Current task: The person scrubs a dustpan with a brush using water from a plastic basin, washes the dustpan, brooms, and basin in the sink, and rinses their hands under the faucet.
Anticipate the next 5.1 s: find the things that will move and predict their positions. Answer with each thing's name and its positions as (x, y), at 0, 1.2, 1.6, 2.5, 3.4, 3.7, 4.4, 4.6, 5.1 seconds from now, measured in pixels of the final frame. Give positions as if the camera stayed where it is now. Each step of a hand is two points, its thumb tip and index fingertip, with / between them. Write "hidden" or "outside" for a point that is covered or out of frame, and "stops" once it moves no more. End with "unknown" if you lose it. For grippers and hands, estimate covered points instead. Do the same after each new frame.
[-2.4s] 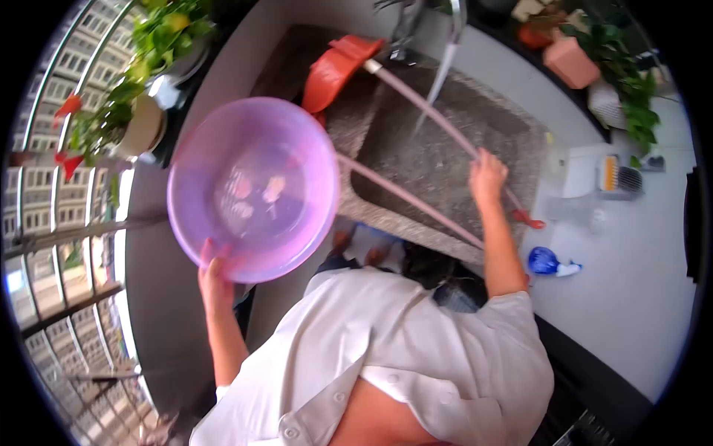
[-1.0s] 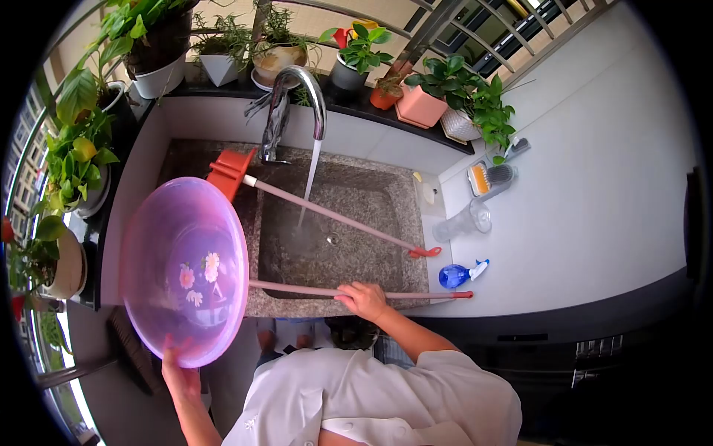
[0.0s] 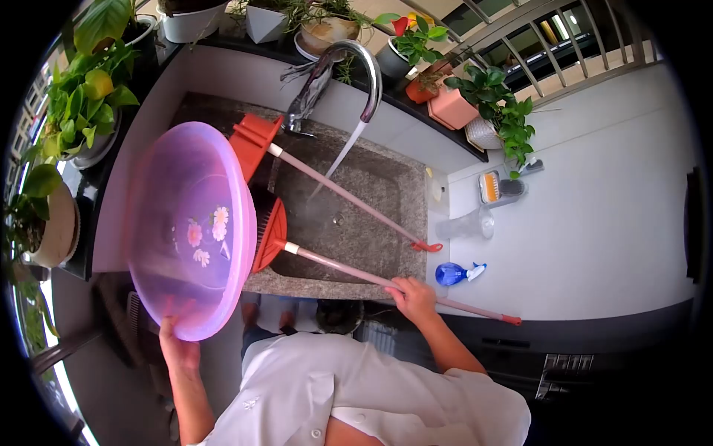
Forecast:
purple plastic basin: (193, 231) (188, 222) (188, 222) (188, 214) (194, 213) stops
red broom with pink handle: (343, 269) (342, 255) stops
left hand: (175, 316)/(173, 295) (169, 308)/(172, 286) (170, 308)/(172, 287) (172, 301)/(176, 281) (171, 300)/(192, 282) (258, 283)/(269, 287) (338, 119)/(333, 116) (383, 104)/(376, 92) (356, 125)/(349, 130)
right hand: (389, 290)/(396, 284) (381, 283)/(390, 281) (371, 285)/(379, 281) (365, 268)/(370, 263) (329, 145)/(326, 148) (342, 140)/(338, 140) (355, 138)/(346, 142) (368, 162)/(361, 164) (353, 124)/(347, 128)

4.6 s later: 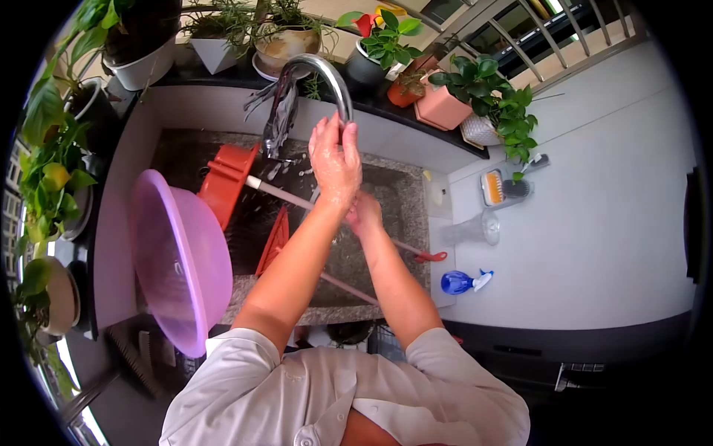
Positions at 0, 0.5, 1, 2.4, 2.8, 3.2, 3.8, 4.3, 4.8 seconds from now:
left hand: (353, 128)/(344, 113) (334, 145)/(331, 147) (335, 165)/(330, 168) (386, 192)/(365, 184) (366, 177)/(359, 175) (326, 148)/(341, 156) (340, 185)/(332, 186) (347, 190)/(344, 185) (291, 288)/(291, 282)
right hand: (354, 182)/(347, 185) (335, 140)/(330, 144) (315, 176)/(322, 169) (336, 136)/(335, 142) (315, 155)/(316, 157) (305, 146)/(303, 150) (328, 183)/(322, 185) (368, 170)/(363, 170) (423, 186)/(415, 187)

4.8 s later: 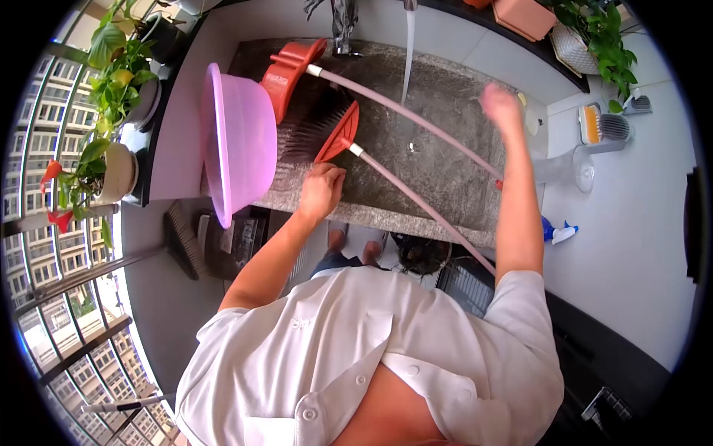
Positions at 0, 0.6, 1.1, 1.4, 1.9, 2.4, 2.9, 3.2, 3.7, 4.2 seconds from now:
red broom with pink handle: (401, 186) (394, 183) (412, 194) (414, 207) (444, 201) (339, 304) (294, 310) (305, 320) (303, 327) (292, 344)
left hand: (341, 175)/(342, 170) (315, 196)/(313, 187) (308, 200)/(305, 190) (300, 209)/(298, 201) (298, 307)/(296, 306) (285, 349)/(286, 348) (316, 379)/(319, 378) (328, 381)/(332, 380) (338, 381)/(343, 381) (337, 379)/(342, 378)
right hand: (498, 86)/(491, 88) (416, 206)/(424, 203) (440, 220)/(445, 213) (446, 234)/(448, 218) (471, 255)/(465, 244) (371, 340)/(379, 330) (315, 315)/(326, 308) (322, 322)/(334, 312) (313, 323)/(320, 316) (301, 338)/(308, 329)

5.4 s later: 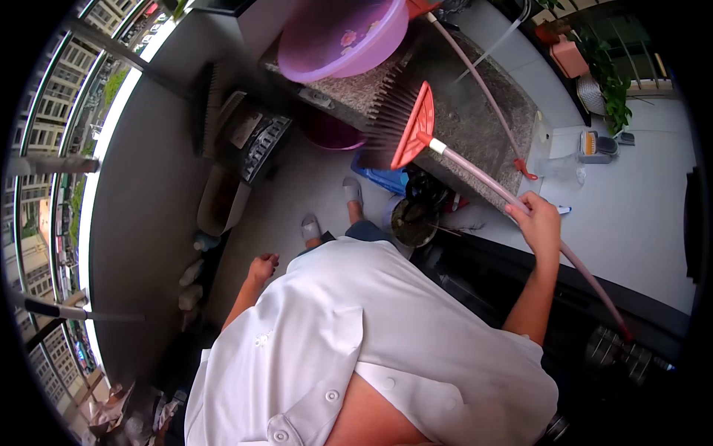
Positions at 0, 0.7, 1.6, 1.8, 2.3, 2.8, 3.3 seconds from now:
red broom with pink handle: (481, 176) (476, 122) (443, 116) stops
chrome faucet lever: (449, 25) (449, 25) (449, 25) (449, 25) (452, 22) (477, 17) (477, 17)
left hand: (277, 256)/(276, 260) (288, 228)/(283, 231) (291, 215)/(285, 219) (291, 219)/(285, 224) (297, 248)/(298, 255) (296, 288)/(290, 293) (285, 251)/(288, 254)
right hand: (509, 208)/(522, 207) (478, 139)/(484, 140) (450, 136)/(455, 131) (474, 99)/(474, 98) (456, 18)/(452, 23) (566, 57)/(549, 48) (597, 88)/(582, 67)

